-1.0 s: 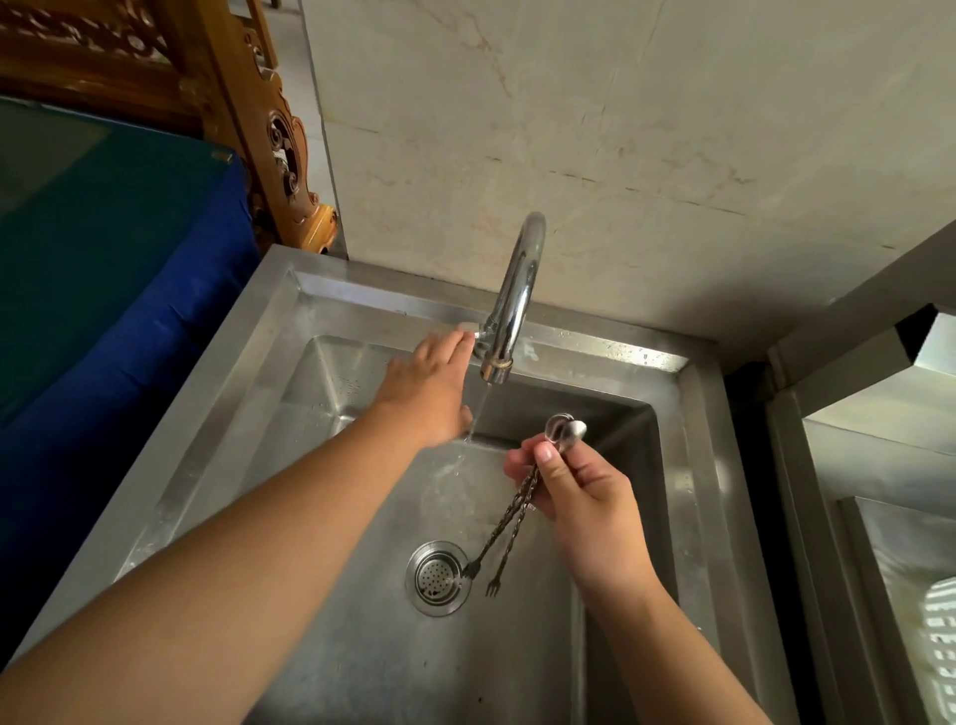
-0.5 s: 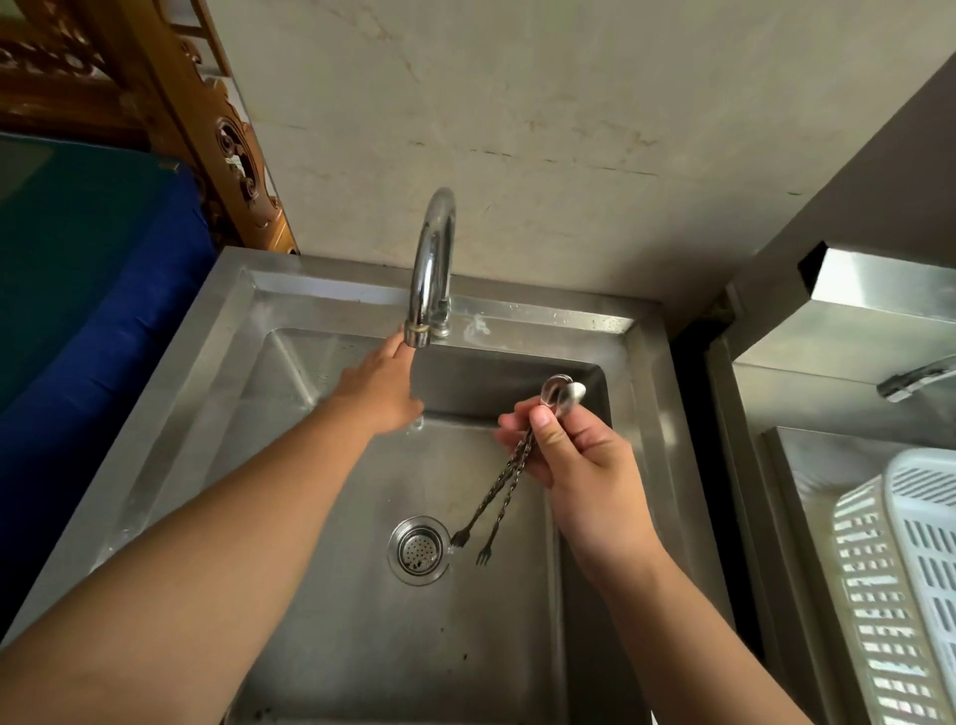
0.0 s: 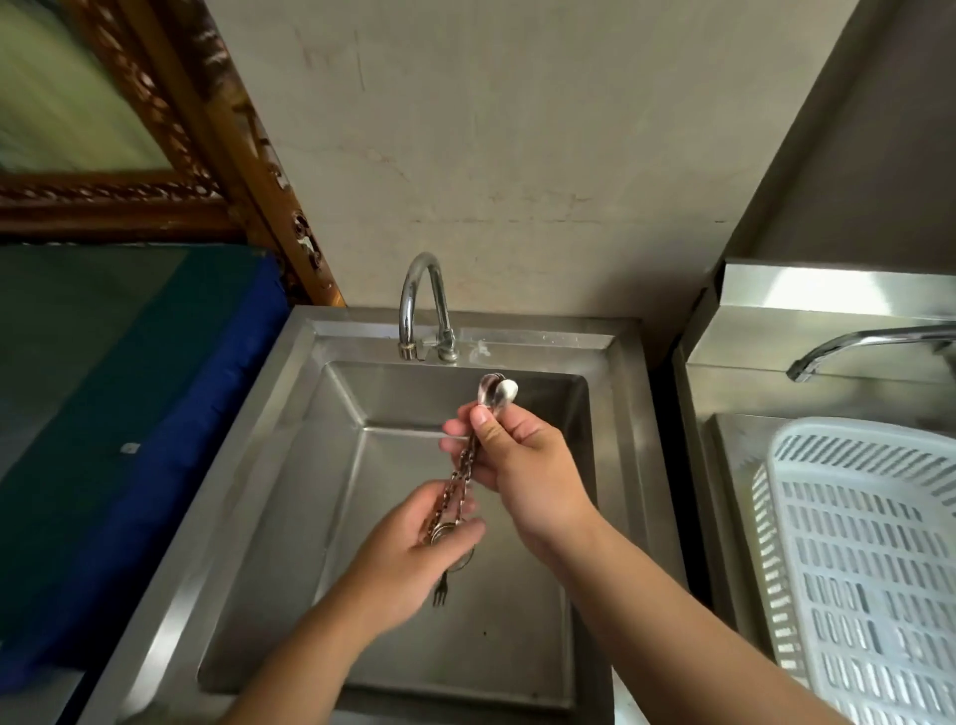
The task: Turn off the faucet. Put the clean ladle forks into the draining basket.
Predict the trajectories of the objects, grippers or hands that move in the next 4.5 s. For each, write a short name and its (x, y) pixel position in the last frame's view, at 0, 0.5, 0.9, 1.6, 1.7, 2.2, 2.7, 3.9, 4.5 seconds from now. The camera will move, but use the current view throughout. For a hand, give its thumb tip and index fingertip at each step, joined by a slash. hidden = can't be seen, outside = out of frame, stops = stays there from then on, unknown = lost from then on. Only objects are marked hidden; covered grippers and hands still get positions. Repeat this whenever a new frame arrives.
twisted metal ladle fork: (466, 478) (402, 579) (376, 720) outside outside outside outside outside outside
twisted metal ladle fork: (462, 478) (417, 543) (408, 653) (599, 628) (654, 641) outside outside (941, 637) (912, 653)
twisted metal ladle fork: (457, 478) (396, 562) (362, 695) (602, 675) (666, 681) outside outside outside outside
left hand: (479, 525)/(477, 504) (406, 568)/(429, 561) (383, 685)/(405, 696) (624, 638)/(648, 634) (685, 654)/(700, 639) outside outside outside/(913, 712) outside/(899, 715)
right hand: (474, 416)/(457, 421) (413, 544)/(411, 545) (364, 714)/(371, 704) (934, 681)/(915, 698) outside outside outside outside (916, 702)/(939, 720)

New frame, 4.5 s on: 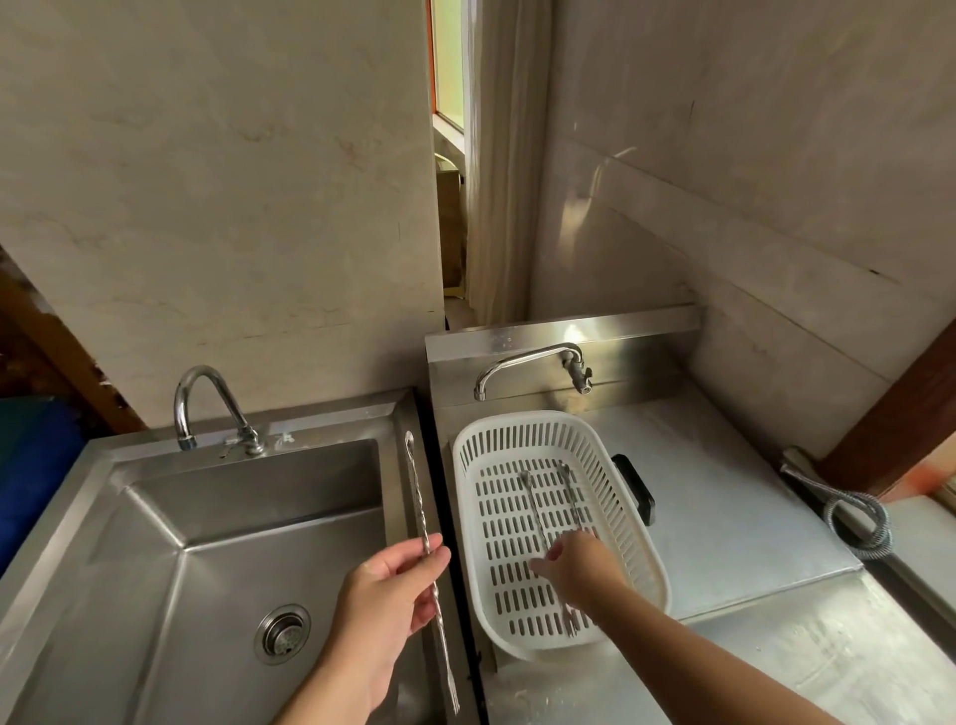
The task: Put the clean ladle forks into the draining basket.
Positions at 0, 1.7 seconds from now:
twisted metal ladle fork: (430, 568) (504, 552)
left hand: (449, 557)/(444, 541) (496, 615)/(463, 543)
right hand: (534, 564)/(548, 570) (504, 597)/(527, 578)

